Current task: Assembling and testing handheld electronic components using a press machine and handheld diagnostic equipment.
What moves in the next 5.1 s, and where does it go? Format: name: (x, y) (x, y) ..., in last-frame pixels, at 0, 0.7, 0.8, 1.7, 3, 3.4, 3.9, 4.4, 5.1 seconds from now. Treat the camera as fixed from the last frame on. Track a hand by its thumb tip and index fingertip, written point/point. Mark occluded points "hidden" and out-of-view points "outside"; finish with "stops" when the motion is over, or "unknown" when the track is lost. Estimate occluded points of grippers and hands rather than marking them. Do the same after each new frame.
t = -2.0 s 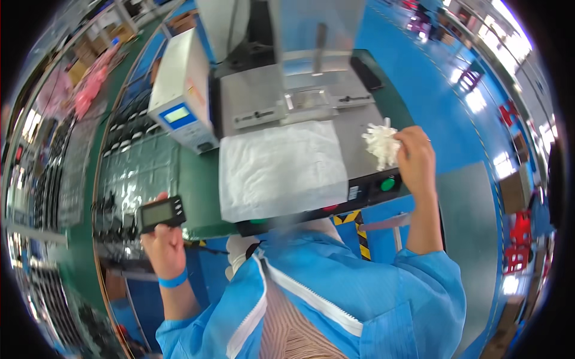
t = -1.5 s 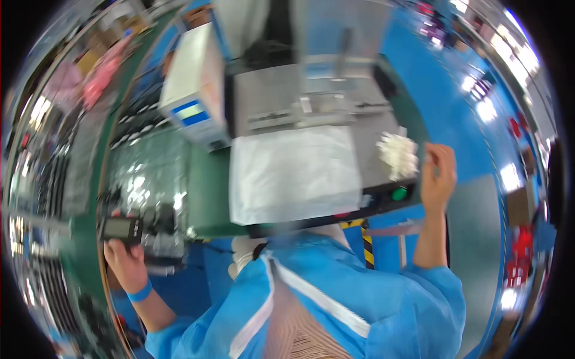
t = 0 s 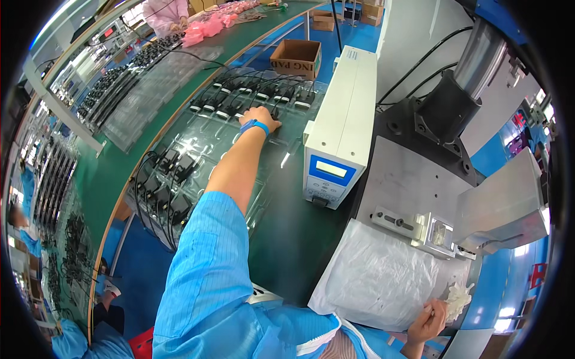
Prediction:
black display unit with cable: (268, 115) (220, 126) (201, 156) (305, 353) (302, 344) (309, 346) (295, 340) (315, 339) (281, 335)
left hand: (281, 122)/(261, 114) (235, 135)/(227, 122) (208, 179)/(202, 149) outside outside/(297, 340) (303, 343)/(300, 329) (306, 344)/(302, 330) (308, 342)/(305, 343) (281, 352)/(260, 347)
right hand: (431, 308)/(433, 299) (429, 299)/(431, 292) (432, 297)/(432, 292) (301, 358)/(307, 348) (321, 342)/(311, 340) (305, 353)/(296, 349) (300, 353)/(302, 358) (296, 354)/(312, 328) (317, 337)/(305, 310)

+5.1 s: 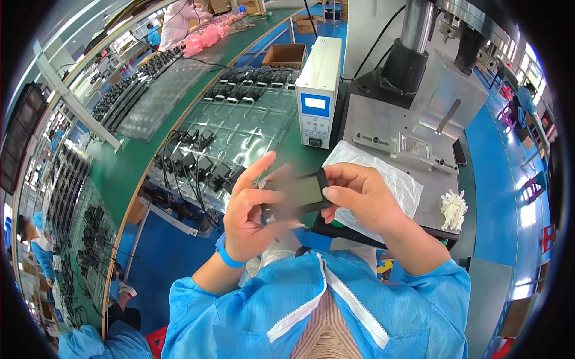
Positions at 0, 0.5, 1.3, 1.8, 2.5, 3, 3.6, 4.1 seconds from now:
black display unit with cable: (298, 195) (274, 215) (312, 180) (347, 189) (350, 200) (353, 209) (328, 246) (316, 256)
left hand: (301, 222)/(283, 195) (262, 233)/(251, 206) (305, 212)/(304, 166) (335, 213)/(339, 177) (336, 227)/(344, 183) (342, 230)/(355, 190) (310, 251)/(341, 236) (305, 257)/(336, 248)
right hand: (326, 192)/(313, 178) (311, 208)/(295, 188) (387, 164)/(380, 152) (379, 209)/(380, 182) (363, 219)/(373, 199) (361, 232)/(368, 209) (340, 249)/(326, 244) (321, 252)/(316, 251)

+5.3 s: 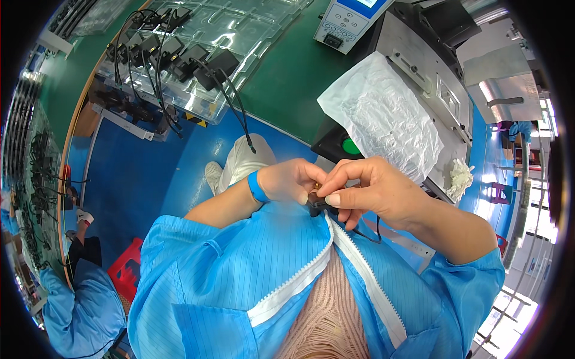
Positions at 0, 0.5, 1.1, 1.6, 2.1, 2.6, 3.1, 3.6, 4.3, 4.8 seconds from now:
black display unit with cable: (319, 202) (320, 203) (328, 195) (317, 207) (316, 210) (317, 184) (319, 186) (319, 187) (318, 208) (315, 212)
left hand: (304, 202)/(335, 190) (301, 205)/(332, 192) (308, 214)/(334, 187) (305, 228)/(330, 184) (304, 230)/(325, 191) (313, 216)/(320, 166) (314, 215)/(321, 167) (309, 214)/(321, 167) (309, 224)/(333, 184) (305, 228)/(333, 196)
right hand: (330, 200)/(324, 199) (331, 195)/(324, 200) (327, 223)/(324, 186) (328, 210)/(324, 186) (324, 210)/(315, 195) (323, 205)/(325, 184) (320, 205)/(326, 166) (319, 207)/(326, 162) (332, 200)/(328, 194) (323, 207)/(323, 201)

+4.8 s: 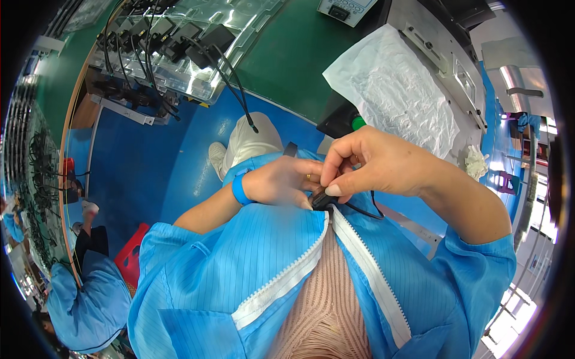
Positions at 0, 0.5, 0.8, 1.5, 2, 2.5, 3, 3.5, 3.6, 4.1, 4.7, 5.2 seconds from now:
black display unit with cable: (322, 199) (321, 204) (321, 199) (322, 199) (323, 178) (328, 175) (329, 176) (329, 173) (330, 171) (328, 171) (331, 186) (324, 170)
left hand: (311, 216)/(341, 180) (314, 214)/(341, 187) (315, 211)/(338, 185) (310, 213)/(337, 185) (311, 202)/(327, 155) unknown
right hand: (330, 194)/(330, 187) (321, 207)/(327, 196) (334, 194)/(320, 188) (330, 192)/(321, 191) (348, 173)/(334, 162) (354, 181)/(337, 167) (345, 187)/(336, 168) (343, 194)/(336, 164) (344, 198)/(336, 162) (338, 173)/(334, 157) (341, 194)/(329, 174) (332, 176)/(332, 164)

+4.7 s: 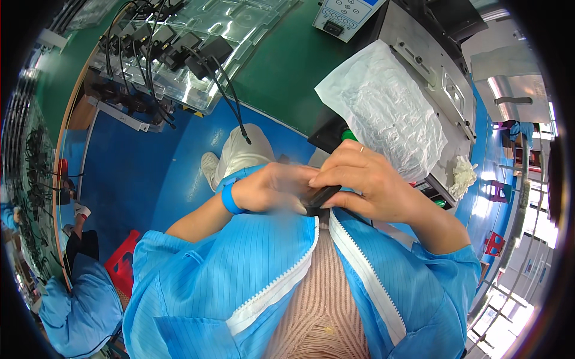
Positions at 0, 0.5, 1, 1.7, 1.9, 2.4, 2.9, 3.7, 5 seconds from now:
black display unit with cable: (321, 196) (315, 180) (314, 183) (316, 180) (304, 178) (314, 193) (316, 202) (312, 197) (309, 206)
left hand: (301, 215)/(327, 181) (293, 186)/(307, 166) (294, 186)/(304, 175) (310, 182)/(313, 162) (322, 186)/(321, 165) (328, 221)/(334, 186) (334, 229)/(323, 199) (324, 222)/(333, 181) (301, 240)/(324, 189)
right hand: (330, 203)/(319, 183) (322, 186)/(323, 174) (319, 190)/(323, 178) (316, 182)/(317, 170) (313, 188)/(312, 171) (314, 206)/(304, 188) (325, 168)/(325, 179) (305, 187)/(306, 184) (302, 176)/(307, 177)

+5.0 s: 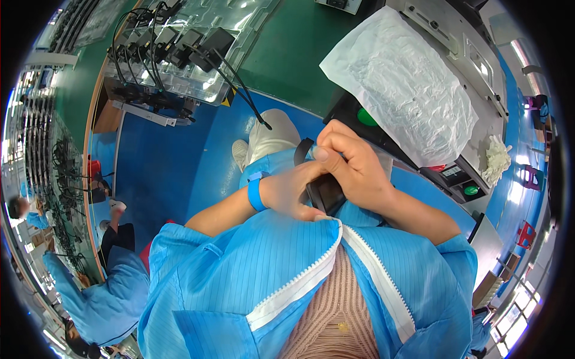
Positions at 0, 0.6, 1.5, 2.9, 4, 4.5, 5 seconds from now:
black display unit with cable: (325, 193) (326, 193) (334, 184) (342, 187) (342, 188) (343, 189) (341, 185)
left hand: (318, 229)/(344, 174) (319, 229)/(346, 173) (341, 212)/(353, 169) (353, 213)/(347, 191) (355, 218)/(356, 189) (354, 218)/(355, 188) (354, 217)/(357, 171)
right hand: (314, 161)/(321, 162) (320, 162)/(324, 161) (343, 184)/(330, 166) (354, 196)/(347, 172) (353, 188)/(345, 174) (352, 181)/(345, 172) (358, 178)/(354, 165)

